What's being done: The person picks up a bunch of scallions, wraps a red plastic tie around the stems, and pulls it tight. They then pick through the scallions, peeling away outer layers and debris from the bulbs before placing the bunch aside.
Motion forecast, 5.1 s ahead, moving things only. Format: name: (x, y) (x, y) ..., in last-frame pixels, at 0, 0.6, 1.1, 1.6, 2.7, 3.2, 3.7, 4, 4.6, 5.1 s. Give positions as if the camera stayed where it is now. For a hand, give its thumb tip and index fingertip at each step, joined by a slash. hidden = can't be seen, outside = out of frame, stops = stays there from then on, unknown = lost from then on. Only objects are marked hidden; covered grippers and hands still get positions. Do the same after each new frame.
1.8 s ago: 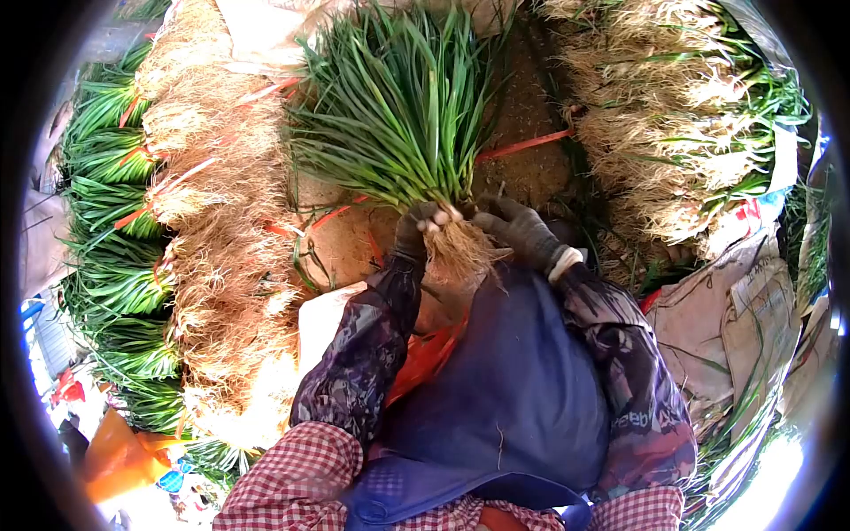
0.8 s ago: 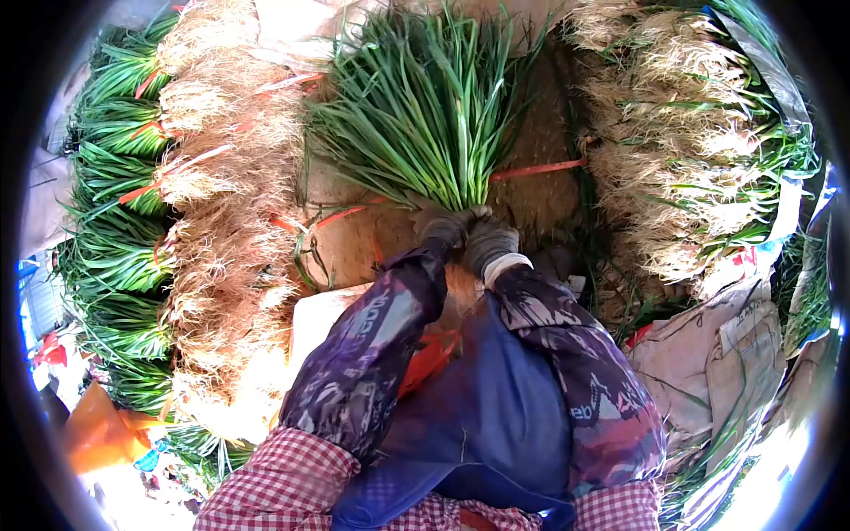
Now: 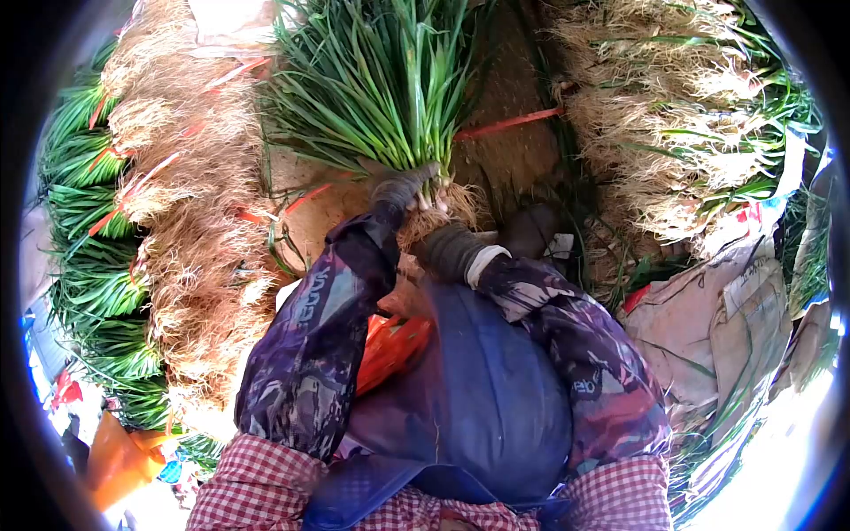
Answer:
large bunch of scallions: (405, 113) (389, 116) (393, 119) (403, 98) (461, 373) stops
beige woven sack: (746, 325) (746, 325) (746, 325) (746, 325) (746, 325) (787, 333) (703, 503) outside (472, 511) outside
left hand: (436, 160)/(405, 161) (435, 155)/(417, 163) (433, 154)/(428, 169) (417, 166)/(405, 168) (504, 210)/(494, 183) (667, 378)/(676, 328) (690, 483)/(727, 453) (677, 471)/(702, 444) (678, 445)/(694, 422) (680, 462)/(695, 438)
right hand: (418, 274)/(420, 256) (474, 145)/(489, 146) (466, 175)/(474, 172) (501, 201)/(510, 185) (687, 508)/(688, 496) unknown

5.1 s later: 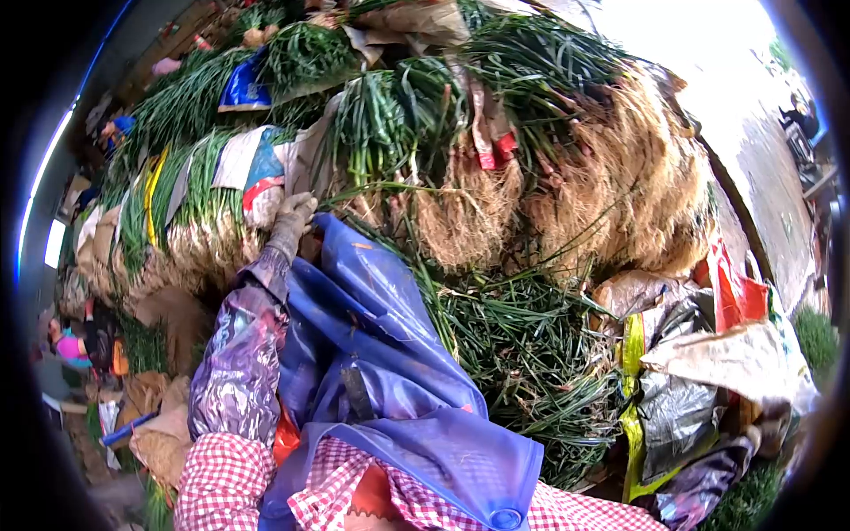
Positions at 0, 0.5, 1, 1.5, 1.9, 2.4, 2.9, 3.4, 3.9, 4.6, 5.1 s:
beige woven sack: (730, 361) (495, 317) stops
small bunch of scallions: hidden hidden hidden hidden (399, 126) (329, 208) (324, 221) (334, 227) (308, 233) (253, 225) (263, 222)
left hand: (314, 199)/(309, 194) (313, 203)/(309, 191) (307, 230)/(311, 219) (333, 239)/(339, 230) (321, 238)/(327, 227) (337, 255)/(339, 246) (323, 257)/(332, 255) (331, 263)/(337, 260) (297, 260)/(315, 265) (246, 255)/(251, 282) (270, 227)/(273, 252)
right hand: (758, 394)/(758, 386) (566, 287)/(568, 274) (392, 221)/(402, 207) (389, 189)/(403, 186) (432, 169)/(434, 163) (321, 235)/(328, 196) (410, 265)/(415, 244) (339, 234)/(341, 218) (324, 249)/(338, 232) (343, 280)/(347, 274) (338, 205)/(346, 202)

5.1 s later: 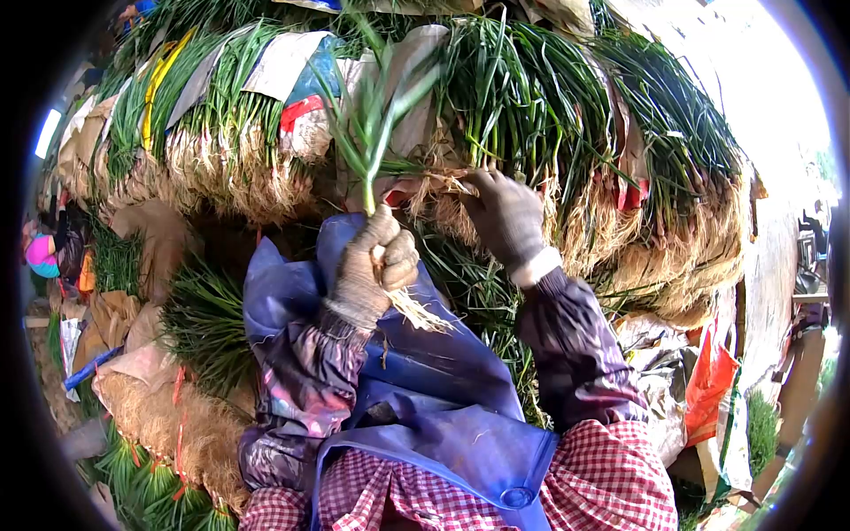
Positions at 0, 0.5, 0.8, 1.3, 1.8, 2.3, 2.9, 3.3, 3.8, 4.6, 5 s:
small bunch of scallions: (369, 192) (392, 225) (422, 235) (417, 251) (339, 230) (421, 225) (424, 251) (308, 256) (420, 231) (357, 239) (403, 211)
left hand: (381, 205)/(378, 246) (429, 242)/(440, 243) (443, 273)/(451, 290) (424, 282)/(433, 291) (336, 255)/(382, 246) (447, 252)/(439, 247) (418, 288)/(430, 304) (305, 337)/(326, 307) (434, 272)/(449, 273) (355, 393)/(378, 367) (432, 254)/(447, 248)
right hand: (467, 191)/(475, 190) (431, 273)/(434, 270) (424, 259)/(423, 239) (487, 299)/(484, 274) (486, 224)/(497, 212) (447, 306)/(455, 302) (462, 220)/(442, 216) (479, 288)/(489, 281) (546, 208)/(552, 210) (544, 255)/(556, 251) (565, 202)/(569, 210)

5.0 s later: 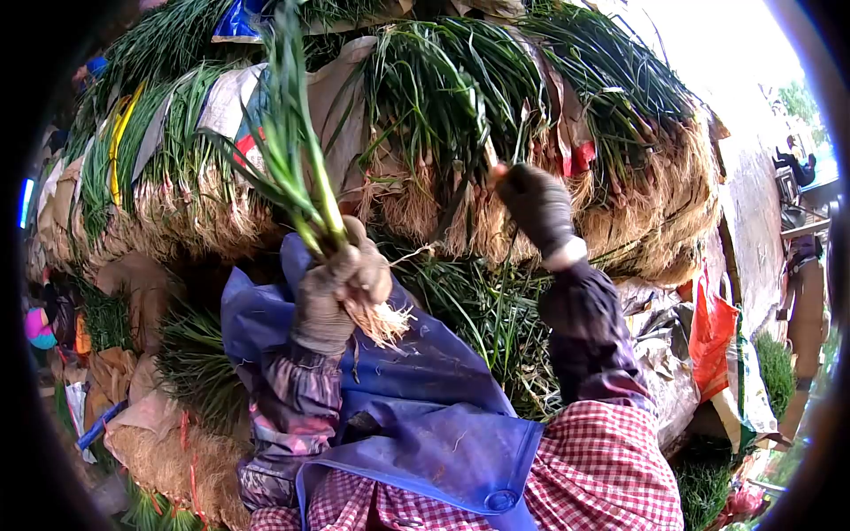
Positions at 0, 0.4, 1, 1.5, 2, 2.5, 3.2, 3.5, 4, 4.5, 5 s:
small bunch of scallions: (316, 212) (412, 234) (367, 251) (371, 262) (344, 251) (392, 253) (390, 267) (379, 264) (381, 265) (376, 270) (361, 247)
left hand: (347, 246)/(365, 240) (429, 262)/(436, 263) (384, 281)/(406, 284) (391, 305)/(406, 309) (367, 303)/(381, 285) (415, 279)/(419, 280) (403, 313)/(425, 308) (390, 312)/(399, 311) (400, 306)/(410, 299) (394, 314)/(403, 308) (387, 290)/(402, 270)
right hand: (499, 177)/(506, 184) (456, 262)/(458, 255) (491, 208)/(500, 184) (448, 284)/(451, 256) (475, 295)/(478, 280) (439, 297)/(438, 278) (433, 230)/(419, 236) (460, 232)/(448, 235) (427, 302)/(426, 294) (426, 307)/(438, 304) (458, 194)/(475, 188)

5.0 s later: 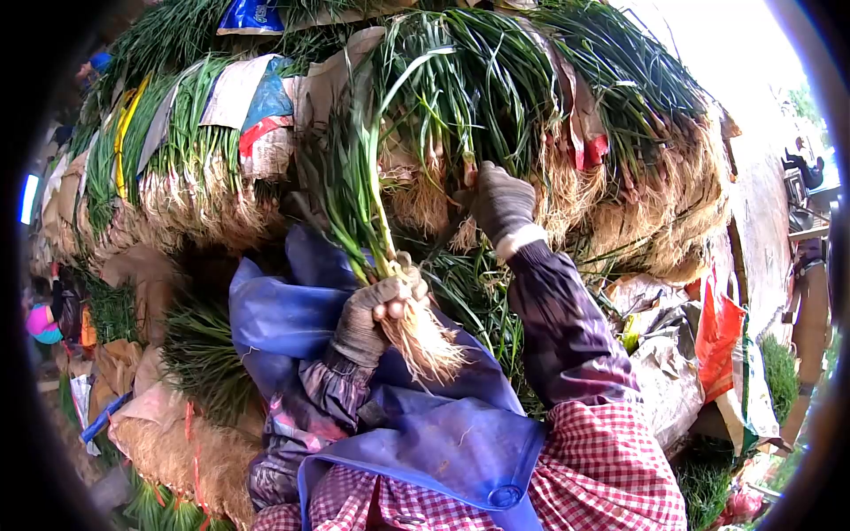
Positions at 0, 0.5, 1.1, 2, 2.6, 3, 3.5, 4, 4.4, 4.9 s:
small bunch of scallions: (369, 239) (400, 247) (399, 257) (361, 252) (335, 240) (386, 247) (345, 252) (294, 228) (335, 234) (357, 247)
left hand: (396, 283)/(411, 262) (422, 283)/(431, 281) (414, 308)/(424, 285) (359, 302)/(375, 291) (354, 315)/(381, 279) (407, 291)/(420, 282) (348, 308)/(362, 284) (306, 282)/(322, 254) (346, 279)/(373, 247) (385, 282)/(400, 284)
right hand: (468, 185)/(486, 180) (453, 308)/(454, 295) (423, 222)/(429, 220) (467, 287)/(470, 262) (454, 181)/(469, 175) (430, 290)/(430, 274) (437, 205)/(445, 167) (431, 234)/(429, 215) (428, 133)/(454, 130) (428, 223)/(432, 217)

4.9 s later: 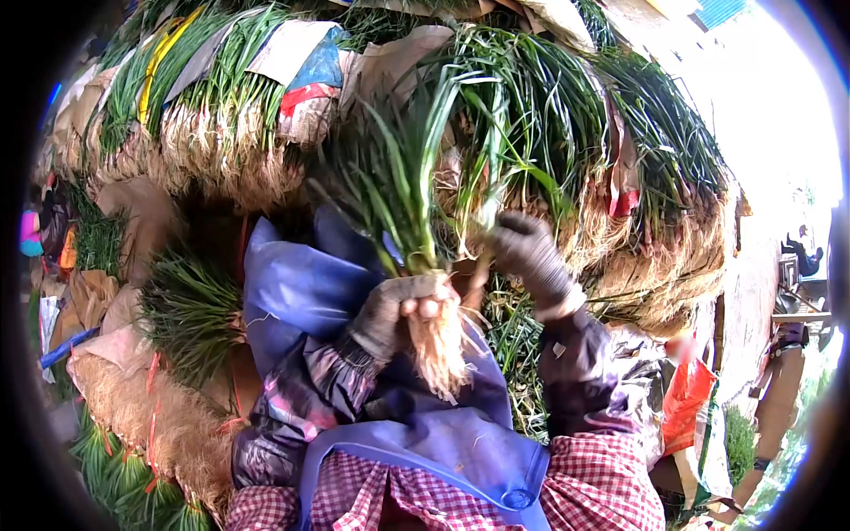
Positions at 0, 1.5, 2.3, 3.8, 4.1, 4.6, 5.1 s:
small bunch of scallions: (412, 239) (406, 266) (374, 263) (170, 530) outside hidden (151, 322)
left hand: (435, 280)/(445, 285) (428, 314)/(426, 323) (365, 307)/(405, 261) unknown
right hand: (484, 233)/(484, 228) (436, 266)/(443, 251) (445, 254)/(436, 238) (146, 405)/(128, 337) (270, 266)/(253, 227) (187, 258)/(201, 255) (195, 311)/(197, 305)

